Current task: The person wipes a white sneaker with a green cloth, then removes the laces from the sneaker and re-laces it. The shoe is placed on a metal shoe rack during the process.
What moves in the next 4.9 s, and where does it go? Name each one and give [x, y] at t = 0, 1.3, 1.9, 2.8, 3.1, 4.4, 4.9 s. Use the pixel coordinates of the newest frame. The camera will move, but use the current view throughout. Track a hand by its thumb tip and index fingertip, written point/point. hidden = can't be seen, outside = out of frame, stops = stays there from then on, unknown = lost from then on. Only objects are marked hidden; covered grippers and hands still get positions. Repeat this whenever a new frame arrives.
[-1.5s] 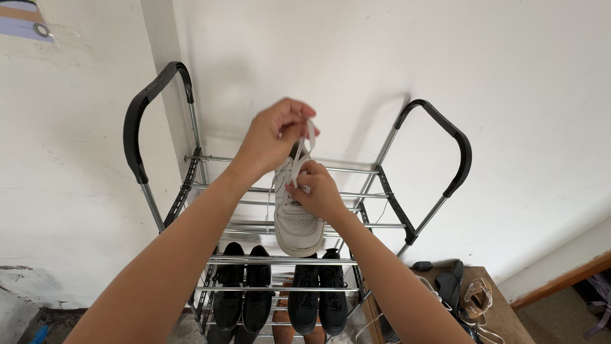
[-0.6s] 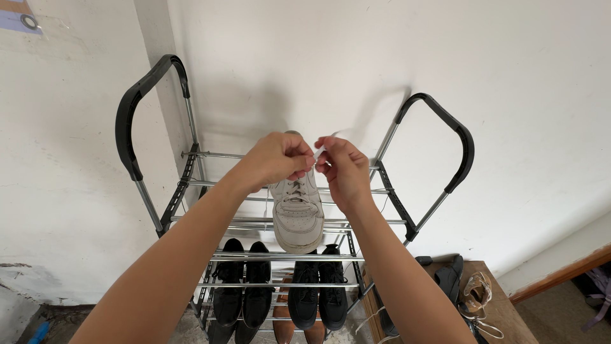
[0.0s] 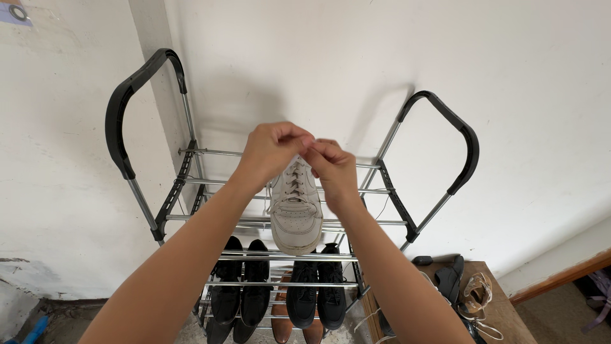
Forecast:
left hand: [307, 140]/[308, 139] [300, 154]/[297, 158] [296, 131]/[297, 158] [296, 131]/[296, 156] [279, 151]/[280, 145] [287, 154]/[294, 155] [284, 151]/[283, 146]
right hand: [306, 151]/[303, 148] [307, 161]/[305, 159] [307, 161]/[305, 157] [307, 154]/[307, 156] [352, 143]/[343, 146] [315, 161]/[320, 155] [320, 163]/[324, 161]

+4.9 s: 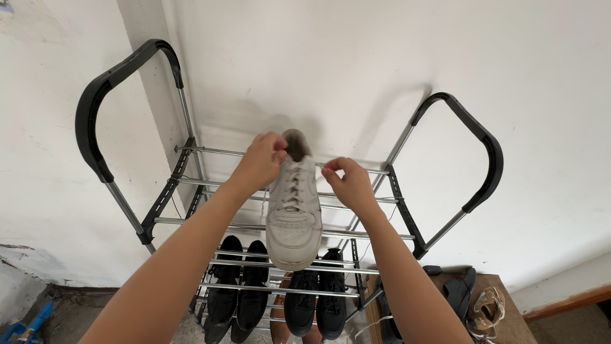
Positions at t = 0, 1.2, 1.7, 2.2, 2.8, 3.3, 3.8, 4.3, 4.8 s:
white shoelace: [297, 172] [295, 172] [296, 174] [289, 185] [298, 173] [297, 149] [293, 163] stops
left hand: [285, 153]/[284, 148] [271, 161]/[262, 163] [269, 165]/[256, 175] [304, 158]/[289, 160] [295, 130]/[306, 149] [263, 124]/[244, 110] [237, 150]/[236, 139] [281, 160]/[278, 158] [255, 159]/[266, 160]
right hand: [323, 169]/[327, 166] [318, 175]/[311, 172] [378, 123]/[365, 125] [295, 173]/[284, 170] [323, 171]/[314, 157] [324, 153]/[323, 149] [345, 174]/[349, 161] [300, 167]/[305, 169] [319, 163]/[321, 164]

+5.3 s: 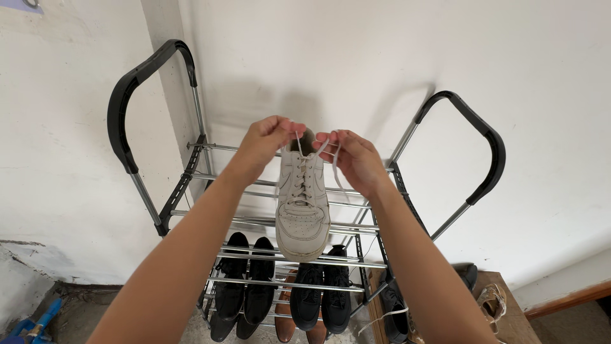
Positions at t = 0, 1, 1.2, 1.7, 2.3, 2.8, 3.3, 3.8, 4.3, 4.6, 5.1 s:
white sneaker: [303, 199] [303, 199] [303, 199] [303, 199] [303, 199] [303, 199] [300, 194] [303, 196] [252, 340] [243, 340] [325, 304]
white shoelace: [305, 158] [308, 154] [306, 145] [303, 149] [303, 152] [304, 158] [303, 158] [304, 169] outside outside [329, 293]
left hand: [288, 122]/[297, 129] [311, 140]/[296, 131] [304, 147]/[293, 135] [291, 121]/[300, 144] [269, 136]/[274, 146] [256, 131]/[262, 146] [311, 193]/[279, 167] [287, 242]/[256, 198] [262, 340]/[255, 295] [255, 338]/[254, 327] [324, 332]/[296, 311]
right hand: [343, 131]/[330, 140] [312, 138]/[308, 137] [318, 134]/[310, 132] [310, 148]/[304, 139] [337, 143]/[326, 150] [347, 146]/[344, 156] [302, 178]/[317, 144] [297, 184]/[318, 168] [237, 327]/[241, 303] outside/[291, 330] outside/[363, 320]

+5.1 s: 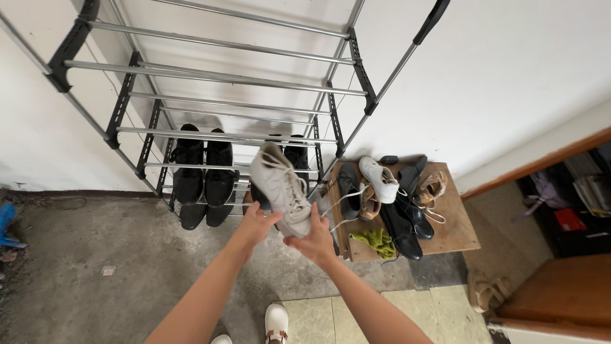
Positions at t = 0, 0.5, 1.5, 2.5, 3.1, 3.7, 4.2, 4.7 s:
white sneaker: [283, 189] [304, 144] [309, 140] stops
white shoelace: [283, 172] [304, 124] stops
white sneaker: [378, 179] [378, 179] [378, 179] [380, 161] [374, 162] [329, 211] [334, 232] [332, 234]
white shoelace: [349, 197] [349, 197] [349, 197] [349, 197] [363, 178] [366, 197] [347, 209] [375, 197]
left hand: [282, 212]/[256, 202] [247, 212]/[228, 206] [314, 212]/[311, 209] [360, 203]/[348, 202] [384, 185]/[348, 169] [344, 221]/[306, 207] [345, 239]/[311, 224] [343, 233]/[310, 225]
right hand: [286, 243]/[320, 203] [285, 183]/[326, 168] [373, 225]/[377, 223] [386, 180]/[385, 173] [406, 202]/[404, 189] [427, 175]/[423, 170] [368, 230]/[369, 210] [416, 175]/[418, 177]

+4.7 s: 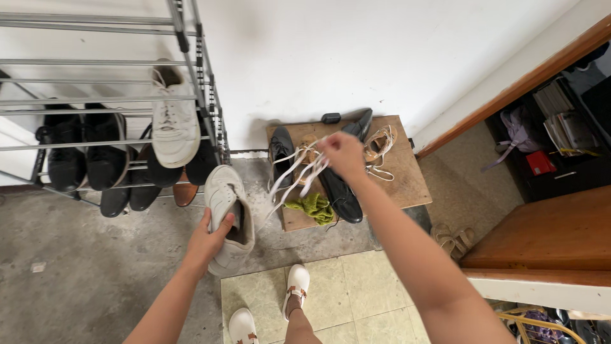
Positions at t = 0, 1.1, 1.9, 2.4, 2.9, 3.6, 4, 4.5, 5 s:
white sneaker: [229, 218] [262, 193] [223, 194] [173, 214] [134, 208] [180, 157] [89, 196] outside outside
green cloth: [312, 207] [300, 196] [260, 208] [226, 222] [189, 255] [189, 167] [148, 228] [64, 121] outside
left hand: [231, 216]/[207, 209] [259, 204]/[237, 203] [227, 217]/[236, 215] [200, 223]/[194, 204] [88, 212]/[141, 177] [145, 177]/[195, 153] [47, 207]/[129, 184] outside/[51, 150] outside
right hand: [319, 143]/[325, 145] [303, 202]/[308, 201] [248, 221]/[254, 200] [211, 240]/[221, 207] [193, 241]/[199, 196] [167, 220]/[177, 172] [149, 243]/[138, 207] [64, 163]/[76, 125] outside

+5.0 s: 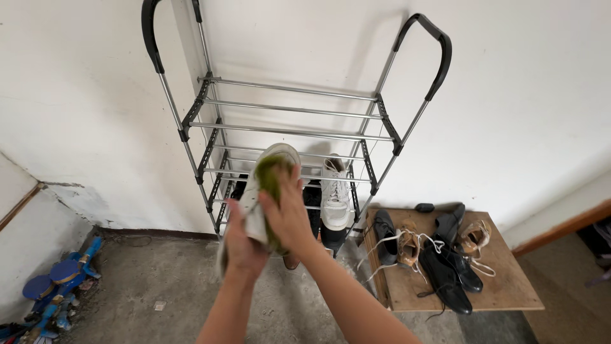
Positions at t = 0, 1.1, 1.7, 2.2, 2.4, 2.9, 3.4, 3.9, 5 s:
white sneaker: [258, 201] [300, 198] [298, 203] [289, 220] [274, 226] [261, 225] [263, 221] [269, 225] [287, 204]
green cloth: [270, 186] [321, 189] [331, 193] [338, 177] [316, 176] [321, 187] [314, 151] [276, 176] [334, 176]
left hand: [225, 202]/[263, 189] [251, 193]/[307, 181] [260, 186]/[303, 181] [291, 205]/[321, 194] [278, 198]/[316, 186] [312, 212]/[304, 196] [309, 224]/[309, 217] [242, 197]/[294, 189] [237, 196]/[301, 179]
right hand: [263, 195]/[279, 166] [307, 194]/[317, 162] [316, 209]/[324, 178] [348, 148]/[338, 153] [315, 172]/[321, 151] [319, 163]/[316, 149] [314, 159]/[306, 141] [282, 192]/[286, 158] [300, 167]/[309, 133]

